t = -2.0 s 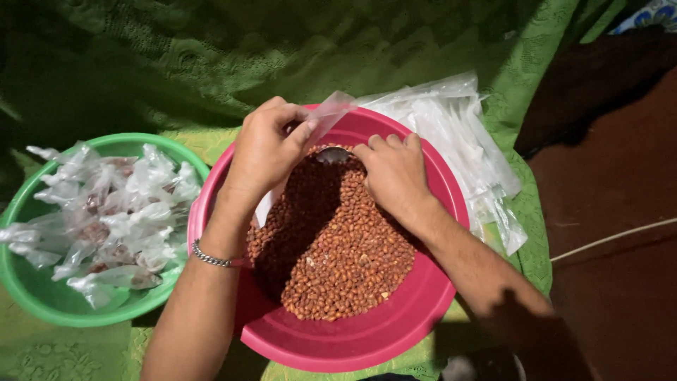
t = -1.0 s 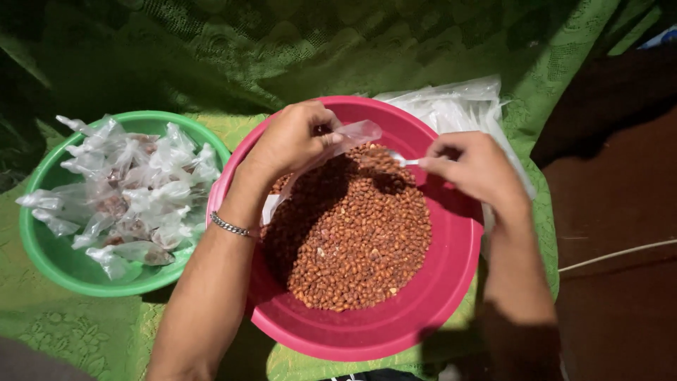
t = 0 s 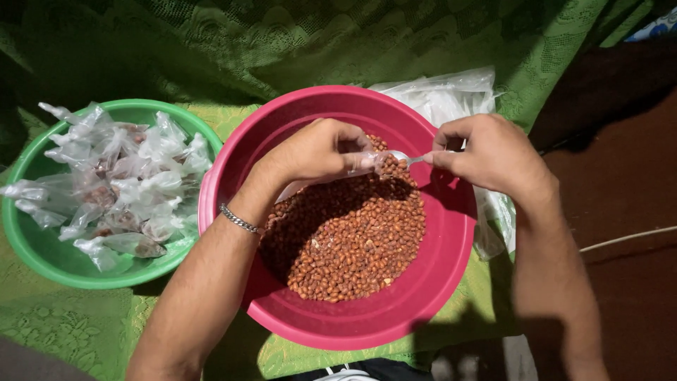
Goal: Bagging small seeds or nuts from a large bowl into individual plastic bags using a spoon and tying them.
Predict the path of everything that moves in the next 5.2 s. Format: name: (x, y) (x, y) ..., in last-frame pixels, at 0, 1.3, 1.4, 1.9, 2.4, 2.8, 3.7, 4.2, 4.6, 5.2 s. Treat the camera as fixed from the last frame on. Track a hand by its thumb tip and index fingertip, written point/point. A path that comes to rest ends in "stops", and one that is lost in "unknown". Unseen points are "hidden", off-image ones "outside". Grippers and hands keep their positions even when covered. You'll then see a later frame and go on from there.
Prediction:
metal spoon: (410, 161) (421, 126) (420, 127) (410, 117) (413, 104) (426, 85) (352, 208) stops
small clear plastic bag: (328, 176) (329, 166) (330, 165) (339, 148) (333, 148) (329, 151) (321, 126) (340, 133) (356, 128) (367, 111)
left hand: (373, 164)/(369, 161) (369, 127)/(364, 129) (369, 125)/(366, 126) (369, 121)/(368, 119) (365, 108)/(361, 111) (358, 101)/(354, 104) (330, 72)/(331, 72) (348, 80)/(347, 80) (346, 87)/(344, 88) (366, 106)/(386, 115)
right hand: (429, 156)/(437, 164) (448, 116)/(455, 114) (445, 118)/(455, 115) (436, 107)/(443, 97) (431, 99)/(453, 95) (453, 84)/(478, 86) (358, 104)/(361, 71) (371, 80)/(368, 71) (385, 77)/(388, 53) (405, 65)/(399, 75)

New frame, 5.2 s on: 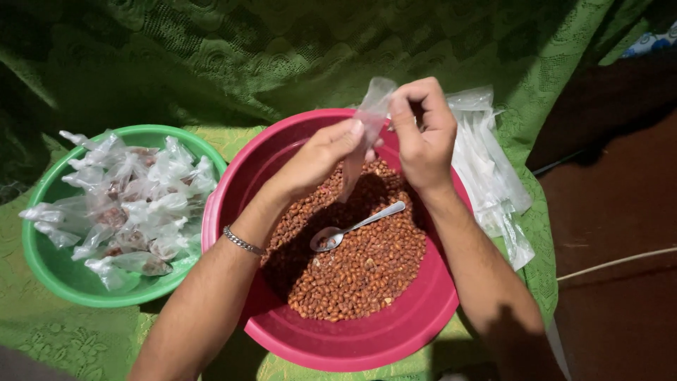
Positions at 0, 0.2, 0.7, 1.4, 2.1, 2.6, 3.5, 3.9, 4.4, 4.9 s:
small clear plastic bag: (363, 135) (365, 134) (367, 124) (368, 118) (371, 113) (352, 132) (354, 147) (363, 159) (362, 178) (342, 166)
left hand: (362, 130)/(383, 138) (367, 132)/(375, 145) (358, 127)/(356, 154) (359, 128)/(358, 149) (353, 124)/(357, 149) (351, 132)/(347, 157) (352, 148)/(348, 166) (367, 142)/(369, 118) (367, 168)/(375, 159) (352, 157)/(341, 166)
right hand: (397, 93)/(393, 102) (411, 87)/(404, 97) (416, 91)/(411, 94) (366, 113)/(363, 123) (362, 116)/(352, 114) (355, 138)/(348, 130) (366, 131)/(364, 145) (365, 136)/(361, 149) (363, 137)/(372, 156) (350, 145)/(352, 157)

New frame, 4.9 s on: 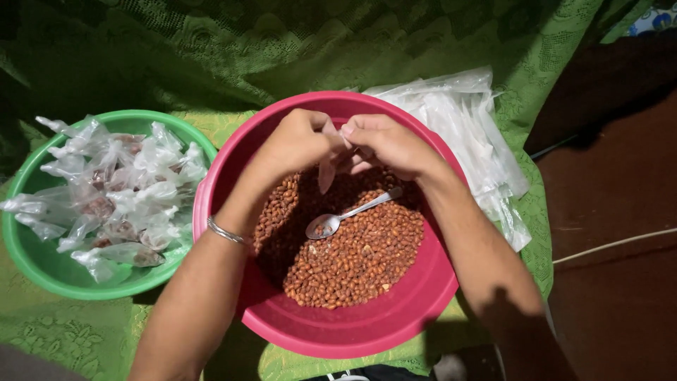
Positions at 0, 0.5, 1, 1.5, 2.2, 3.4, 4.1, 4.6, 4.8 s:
small clear plastic bag: (336, 151) (340, 137) (324, 114) (338, 127) (345, 122) (348, 130) (354, 129) (348, 127) (348, 130)
left hand: (347, 142)/(336, 152) (340, 127)/(335, 139) (336, 111)/(330, 111) (355, 121)/(355, 119) (354, 118)/(350, 107) (343, 117)/(351, 107) (339, 116)/(346, 106) (332, 104)/(334, 95) (336, 106)/(337, 97)
right hand: (344, 130)/(347, 142) (345, 124)/(345, 134) (331, 138)/(334, 146) (346, 121)/(343, 110) (347, 120)/(352, 121) (348, 123)/(348, 118) (348, 134)/(344, 128) (346, 134)/(344, 135) (343, 137)/(343, 134)

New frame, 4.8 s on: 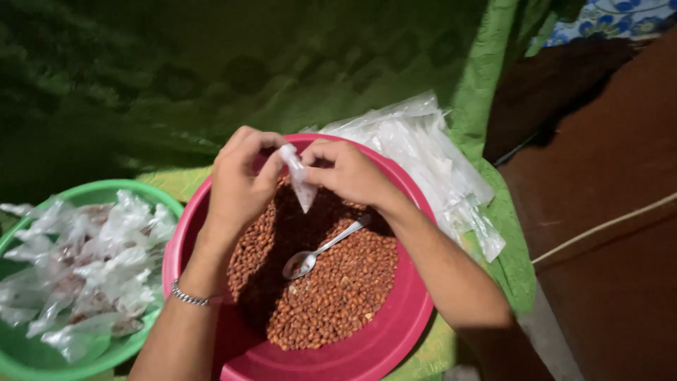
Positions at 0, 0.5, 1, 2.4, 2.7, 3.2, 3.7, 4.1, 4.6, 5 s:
small clear plastic bag: (298, 175) (296, 164) (297, 173) (216, 148) (111, 158) (66, 208) (79, 188) stops
left hand: (287, 152)/(286, 144) (288, 154)/(288, 147) (298, 162)/(299, 154) (222, 146)/(217, 136) (113, 159)/(108, 143) (65, 206)/(61, 203) (286, 150)/(293, 107) (323, 172)/(322, 147) (318, 165)/(318, 142) (321, 170)/(321, 146)
right hand: (300, 178)/(300, 176) (304, 169)/(293, 158) (299, 170)/(295, 164) (307, 173)/(303, 162) (304, 167)/(303, 165) (300, 171)/(302, 169) (305, 164)/(303, 163) (330, 159)/(307, 148) (428, 125)/(432, 128) (440, 186)/(445, 186)

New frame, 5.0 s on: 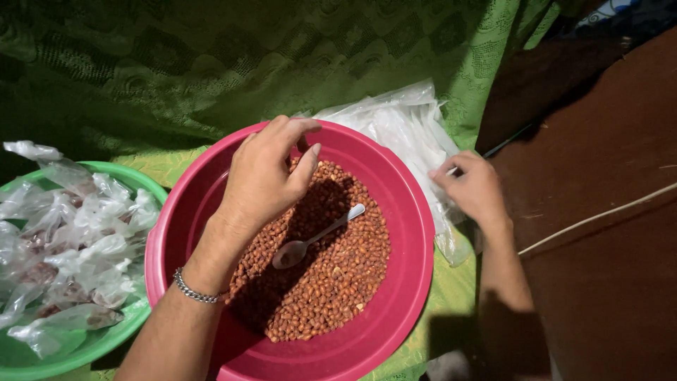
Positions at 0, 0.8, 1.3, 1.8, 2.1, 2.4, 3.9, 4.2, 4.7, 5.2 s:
metal spoon: (316, 237) (316, 237) (316, 237) (316, 237) (316, 237) (316, 237) (302, 236) (303, 188) (315, 158) (306, 153)
small clear plastic bag: (434, 164) (443, 148) (408, 119) (309, 142) (303, 147) (301, 144) (269, 144) (266, 142) (264, 135) (261, 130)
left hand: (319, 154)/(319, 130) (319, 151)/(321, 128) (323, 159)/(322, 126) (308, 160)/(302, 128) (302, 159)/(299, 144) (303, 150)/(299, 142) (268, 115)/(268, 113) (261, 109)/(262, 104) (252, 105)/(254, 106) (247, 100)/(249, 102)
right hand: (436, 175)/(440, 175) (481, 140)/(478, 142) (466, 112)/(455, 123) (332, 122)/(329, 124) (327, 118)/(323, 118) (308, 142)/(306, 138) (326, 225)/(326, 222) (315, 186)/(314, 182) (337, 164)/(338, 164) (332, 158)/(324, 153)

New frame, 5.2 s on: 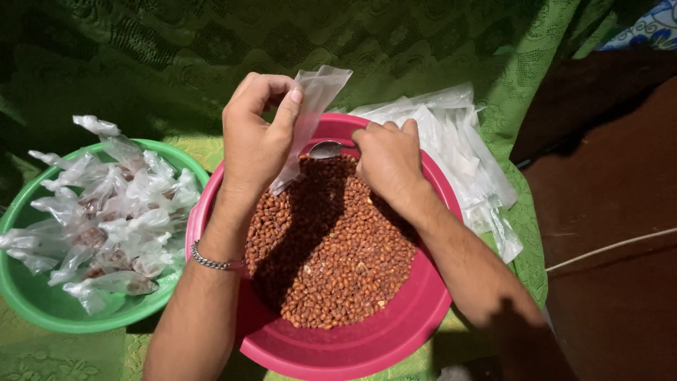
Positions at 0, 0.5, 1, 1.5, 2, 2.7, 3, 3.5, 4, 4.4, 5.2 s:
metal spoon: (341, 148) (327, 180) (340, 180) (358, 164) (393, 152) (419, 168) (406, 170) (406, 159) (399, 137) (403, 114) (357, 207)
small clear plastic bag: (307, 121) (305, 119) (306, 132) (299, 151) (305, 162) (338, 171) (339, 174) (345, 171) (342, 159) (333, 144) (328, 136)
left hand: (297, 91)/(298, 93) (297, 91)/(299, 92) (305, 102)/(305, 101) (305, 122)/(301, 118) (322, 141)/(318, 133) (361, 164)/(354, 154) (359, 159)/(359, 159) (365, 157)/(359, 156) (354, 132)/(354, 139) (339, 116)/(337, 122) (326, 107)/(325, 115)
right hand: (366, 155)/(358, 150) (338, 189)/(339, 186) (352, 183)/(357, 179) (377, 167)/(382, 162) (412, 155)/(422, 153) (431, 166)/(453, 173) (422, 166)/(443, 173) (423, 151)/(444, 153) (422, 132)/(443, 139) (428, 123)/(461, 113) (363, 206)/(382, 208)

